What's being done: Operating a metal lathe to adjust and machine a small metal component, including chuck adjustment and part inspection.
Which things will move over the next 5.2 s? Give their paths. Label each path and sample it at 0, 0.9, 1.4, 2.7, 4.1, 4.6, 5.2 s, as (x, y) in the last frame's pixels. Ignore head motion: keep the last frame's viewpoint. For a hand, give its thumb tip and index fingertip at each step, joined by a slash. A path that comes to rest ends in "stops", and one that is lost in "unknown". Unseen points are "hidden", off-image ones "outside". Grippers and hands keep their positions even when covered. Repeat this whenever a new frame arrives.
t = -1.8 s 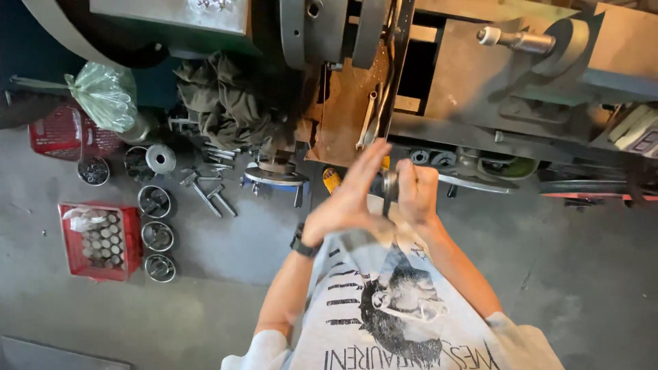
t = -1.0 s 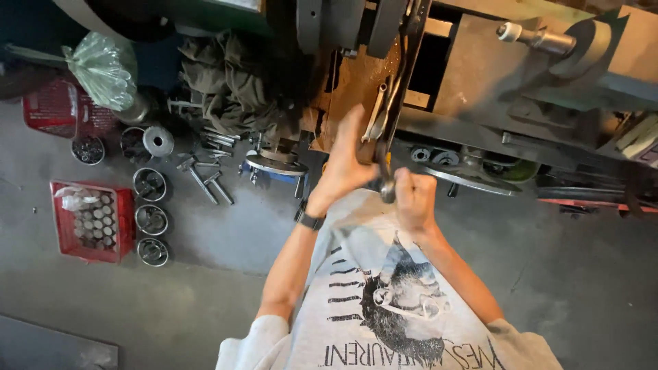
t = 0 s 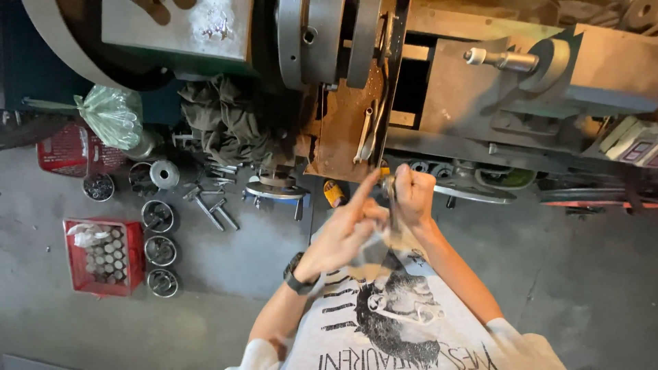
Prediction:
steel connecting rod: (392, 200) (399, 200) (398, 190) (399, 178) (382, 204) (385, 205) (283, 241)
steel pin with roller bearing: (391, 185) (398, 183) (402, 185) (407, 185) (399, 191) (403, 188) (202, 13)
left hand: (368, 225)/(376, 174) (388, 225)/(388, 177) (384, 207)/(381, 163) (375, 188)/(376, 137) (381, 190)/(390, 219) (383, 198)/(395, 223) (289, 239)/(302, 251)
right hand: (403, 168)/(403, 194) (416, 166)/(414, 195) (417, 169)/(418, 195) (424, 171)/(422, 203) (396, 204)/(391, 183) (398, 199)/(393, 182) (206, 27)/(216, 16)

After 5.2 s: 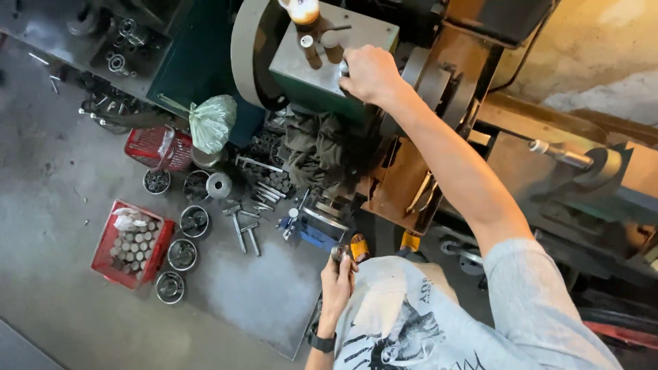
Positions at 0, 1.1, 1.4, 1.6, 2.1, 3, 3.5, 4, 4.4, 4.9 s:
steel connecting rod: (339, 256) (517, 152) (549, 84) (529, 94) (496, 104) (493, 107) (489, 108) (475, 112) (480, 125) (485, 114)
left hand: (346, 255)/(353, 271) (487, 166)/(505, 151) (510, 96)/(518, 85) (495, 101)/(504, 92) (487, 106)/(500, 94) (484, 110)/(492, 99) (480, 110)/(488, 101) (500, 113)/(504, 93) (460, 108)/(464, 103) (468, 114)/(464, 106)
right hand: (345, 79)/(354, 74) (462, 166)/(443, 177) (475, 170)/(468, 175) (476, 157)/(469, 158) (453, 138)/(475, 98) (453, 136)/(474, 99) (452, 138)/(471, 100) (454, 139)/(473, 101) (452, 141)/(471, 104) (455, 138)/(469, 105)

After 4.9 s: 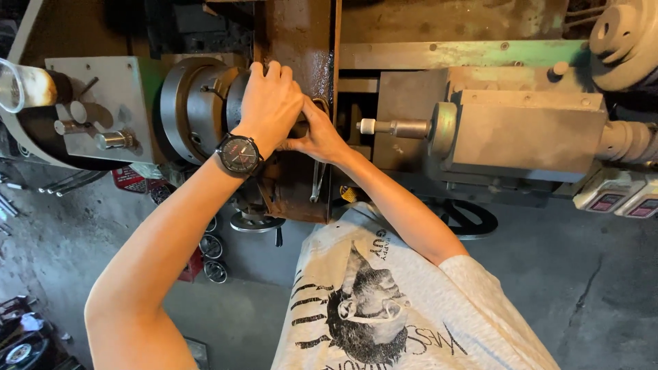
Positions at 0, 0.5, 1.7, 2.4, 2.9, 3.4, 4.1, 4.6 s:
round lathe chuck: (216, 109) (216, 109) (216, 109) (216, 109) (216, 109) (236, 109) (237, 109) (229, 111)
short metal bar: hidden hidden hidden hidden hidden (300, 186) (288, 130) (299, 132)
left hand: (290, 103)/(284, 92) (297, 140)/(290, 136) (289, 133)/(290, 107) (294, 134)/(290, 107) (301, 152)/(299, 110) (203, 80)/(162, 57) (185, 86)/(179, 74) (176, 113)/(156, 89)
right hand: (274, 147)/(283, 94) (280, 136)/(282, 95) (287, 129)/(285, 94) (293, 123)/(292, 111) (302, 150)/(306, 138) (288, 198)/(293, 188) (290, 150)/(283, 124) (301, 154)/(300, 129)

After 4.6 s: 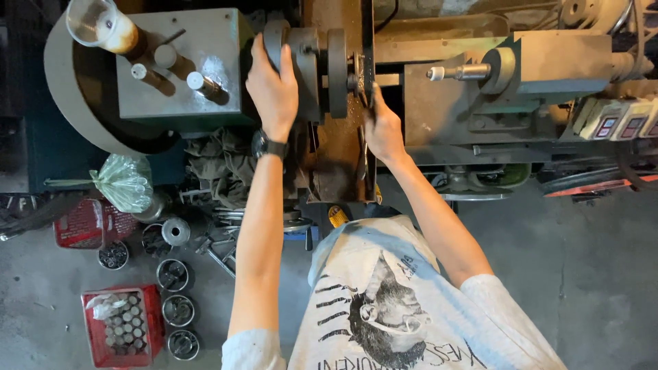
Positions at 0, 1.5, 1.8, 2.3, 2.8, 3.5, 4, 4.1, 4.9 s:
round lathe chuck: (308, 72) (306, 74) (313, 74) (314, 76) (315, 77) (297, 81) (311, 67) (304, 73) (304, 73)
short metal bar: (368, 92) (360, 89) (364, 99) (367, 113) (366, 107) (398, 185) (347, 146) (345, 149) (413, 172)
left hand: (284, 52)/(261, 35) (290, 84)/(270, 66) (286, 42)/(260, 24) (283, 42)/(269, 29) (280, 42)/(278, 43) (284, 21)/(259, 23) (291, 58)/(274, 50) (292, 97)/(275, 89) (286, 61)/(265, 52)
right hand: (367, 116)/(376, 84) (361, 111)/(359, 85) (363, 109)/(366, 84) (362, 132)/(360, 120) (362, 118)/(371, 107) (410, 187)/(406, 193) (362, 151)/(358, 147) (360, 151)/(356, 150) (410, 175)/(411, 175)

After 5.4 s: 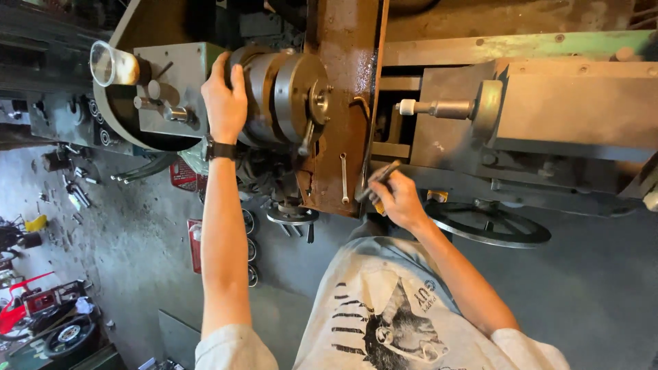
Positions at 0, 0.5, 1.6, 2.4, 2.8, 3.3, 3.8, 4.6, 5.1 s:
steel connecting rod: (311, 123) (319, 124) (321, 109) (321, 109) (321, 109) (308, 116) (310, 112) (306, 106) (306, 106)
short metal bar: (378, 181) (310, 23) (383, 87) (386, 196) (378, 168) (295, 15) (305, 36) (374, 195) (385, 192)
left hand: (237, 69)/(225, 55) (327, 149)/(313, 140) (265, 63)/(248, 44) (274, 157)/(259, 150) (234, 68)/(223, 52) (312, 139)/(308, 128) (313, 137)/(307, 128) (258, 135)/(244, 127) (231, 104)/(224, 93)
right hand: (374, 181)/(372, 182) (295, 21)/outside (381, 68)/(377, 70) (380, 194)/(379, 196) (374, 163)/(373, 168) (289, 27)/(295, 31) (292, 13)/outside (366, 196)/(366, 200) (377, 191)/(376, 195)

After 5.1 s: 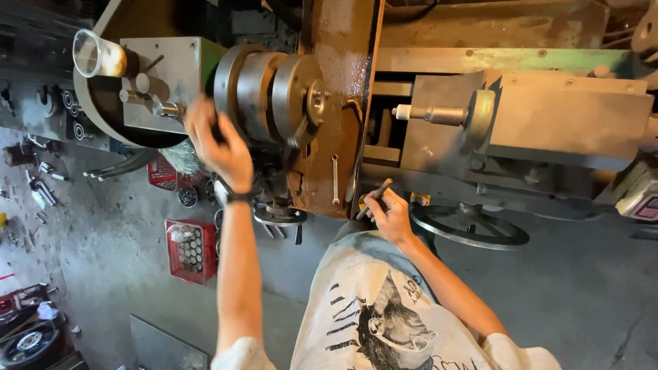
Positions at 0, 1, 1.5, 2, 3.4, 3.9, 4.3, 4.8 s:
short metal bar: (374, 198) (367, 183) (320, 49) (337, 34) (363, 153) (311, 46) (331, 53) (373, 67)
left hand: (223, 108)/(217, 98) (228, 90)/(211, 70) (229, 73)/(208, 54) (253, 43)/(234, 55) (246, 45)/(245, 68) (242, 45)/(235, 47) (249, 43)/(235, 47) (274, 172)/(261, 157)
right hand: (366, 198)/(366, 201) (362, 182)/(359, 185) (321, 17)/(319, 13) (376, 10)/(369, 29) (365, 147)/(364, 158) (300, 26)/(301, 14) unknown

